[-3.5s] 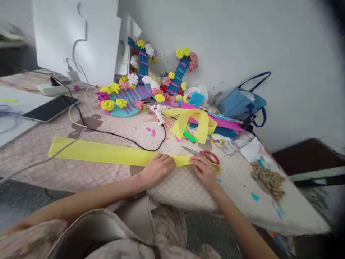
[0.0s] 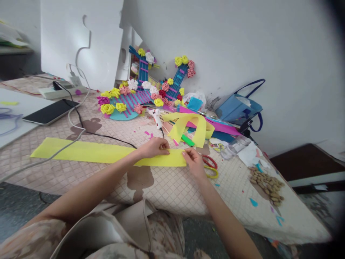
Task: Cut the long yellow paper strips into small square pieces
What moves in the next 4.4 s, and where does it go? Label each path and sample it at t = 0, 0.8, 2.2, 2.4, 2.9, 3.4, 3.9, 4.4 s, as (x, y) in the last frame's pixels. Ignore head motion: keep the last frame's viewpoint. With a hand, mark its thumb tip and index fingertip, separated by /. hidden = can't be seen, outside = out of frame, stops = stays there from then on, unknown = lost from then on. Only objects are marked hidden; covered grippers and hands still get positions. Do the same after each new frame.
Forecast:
long yellow paper strip: (108, 153) (109, 151) (109, 152) (109, 152) (110, 155) (114, 157) (115, 156) (116, 154)
left hand: (170, 153)/(168, 152) (167, 156)/(165, 154) (166, 155)/(165, 157) (166, 150)/(167, 148) (155, 185)/(164, 178) (153, 184)/(164, 176) (133, 180)/(141, 165) (125, 159)/(130, 147)
right hand: (183, 153)/(184, 155) (179, 157)/(180, 153) (184, 156)/(183, 154) (180, 161)/(180, 155) (180, 162)/(179, 156) (173, 170)/(171, 165) (176, 165)/(173, 159) (175, 169)/(175, 155)

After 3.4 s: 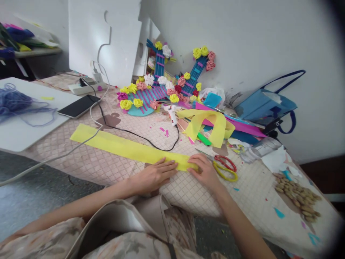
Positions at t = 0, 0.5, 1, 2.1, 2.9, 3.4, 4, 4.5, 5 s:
long yellow paper strip: (133, 150) (134, 150) (135, 148) (135, 149) (145, 154) (144, 152) (140, 153) (140, 151) (150, 154)
left hand: (170, 180)/(180, 173) (151, 174)/(157, 161) (143, 154)/(147, 142) (138, 144)/(132, 147) (125, 142)/(124, 143) (150, 170)/(157, 163) (150, 183)/(160, 165) (152, 171)/(158, 162) (153, 151)/(153, 152)
right hand: (190, 168)/(188, 163) (193, 164)/(190, 158) (191, 167)/(192, 154) (195, 163)/(196, 162) (205, 165)/(205, 163) (204, 165)/(205, 163) (206, 164)/(208, 160) (201, 170)/(199, 160) (208, 156)/(206, 155)

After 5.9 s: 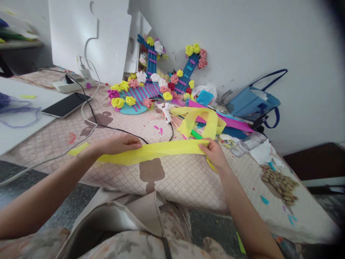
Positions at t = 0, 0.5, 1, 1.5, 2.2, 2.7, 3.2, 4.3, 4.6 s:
long yellow paper strip: (143, 152) (152, 144) (163, 132) (156, 135) (147, 140) stops
left hand: (142, 147)/(140, 152) (159, 140)/(156, 144) (161, 116)/(164, 112) (138, 120)/(137, 115) (170, 162)/(174, 160) (177, 164)/(177, 163) (178, 168)/(182, 163) (184, 159)/(185, 158) (181, 157)/(184, 154)
right hand: (199, 146)/(200, 142) (204, 127)/(202, 124) (171, 152)/(167, 144) (184, 158)/(182, 150) (188, 161)/(185, 157) (194, 163)/(191, 157) (196, 166)/(193, 159) (196, 166)/(196, 157) (196, 165)/(196, 158)

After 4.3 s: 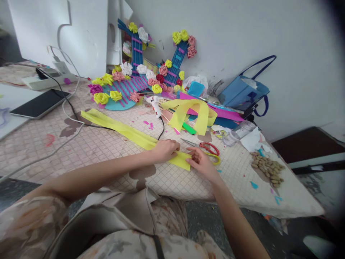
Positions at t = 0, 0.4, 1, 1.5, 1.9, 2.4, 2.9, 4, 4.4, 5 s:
long yellow paper strip: (136, 137) (136, 136) (136, 136) (136, 137) (137, 137) (137, 137) (136, 137) (143, 151) (142, 156) (139, 152)
left hand: (175, 153)/(177, 152) (172, 151)/(175, 148) (178, 167)/(183, 164) (174, 180)/(184, 168) (174, 179)/(183, 167) (175, 171)/(182, 158) (173, 148)/(173, 148) (153, 147)/(149, 151) (145, 150)/(141, 153) (167, 172)/(171, 172)
right hand: (187, 159)/(187, 151) (188, 158)/(187, 151) (187, 157)/(186, 152) (188, 157)/(187, 152) (188, 156)/(188, 151) (191, 155)/(188, 150) (193, 156)/(192, 149) (202, 161)/(202, 154) (201, 163)/(199, 156) (200, 163)/(198, 156)

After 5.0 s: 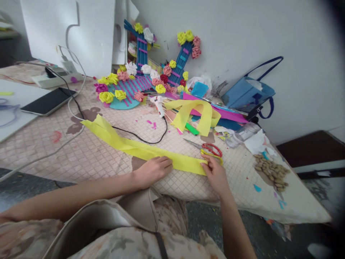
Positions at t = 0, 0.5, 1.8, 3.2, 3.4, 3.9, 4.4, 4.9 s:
left hand: (169, 171)/(174, 172) (161, 170)/(169, 164) (149, 153)/(149, 153) (171, 189)/(178, 165) (167, 188)/(173, 162) (154, 184)/(165, 163) (156, 169)/(162, 156) (159, 162)/(166, 155)
right hand: (203, 164)/(201, 156) (204, 164)/(201, 156) (203, 164)/(202, 157) (174, 178)/(176, 158) (175, 180)/(180, 160) (183, 180)/(188, 160) (177, 168)/(167, 156) (180, 166)/(167, 155)

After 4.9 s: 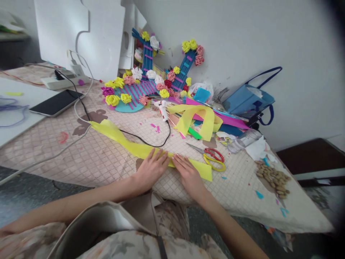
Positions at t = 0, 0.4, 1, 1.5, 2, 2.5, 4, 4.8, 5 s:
long yellow paper strip: (150, 153) (160, 162) (160, 166) (159, 167) stops
left hand: (163, 166)/(169, 159) (155, 165)/(164, 157) (145, 174)/(156, 163) (132, 182)/(143, 163) (129, 158)/(130, 153) (133, 152)/(137, 153) (121, 177)/(125, 155) (138, 170)/(144, 163) (137, 170)/(143, 161)
right hand: (183, 170)/(170, 158) (196, 179)/(183, 168) (181, 184)/(179, 165) (166, 187)/(164, 166) unknown

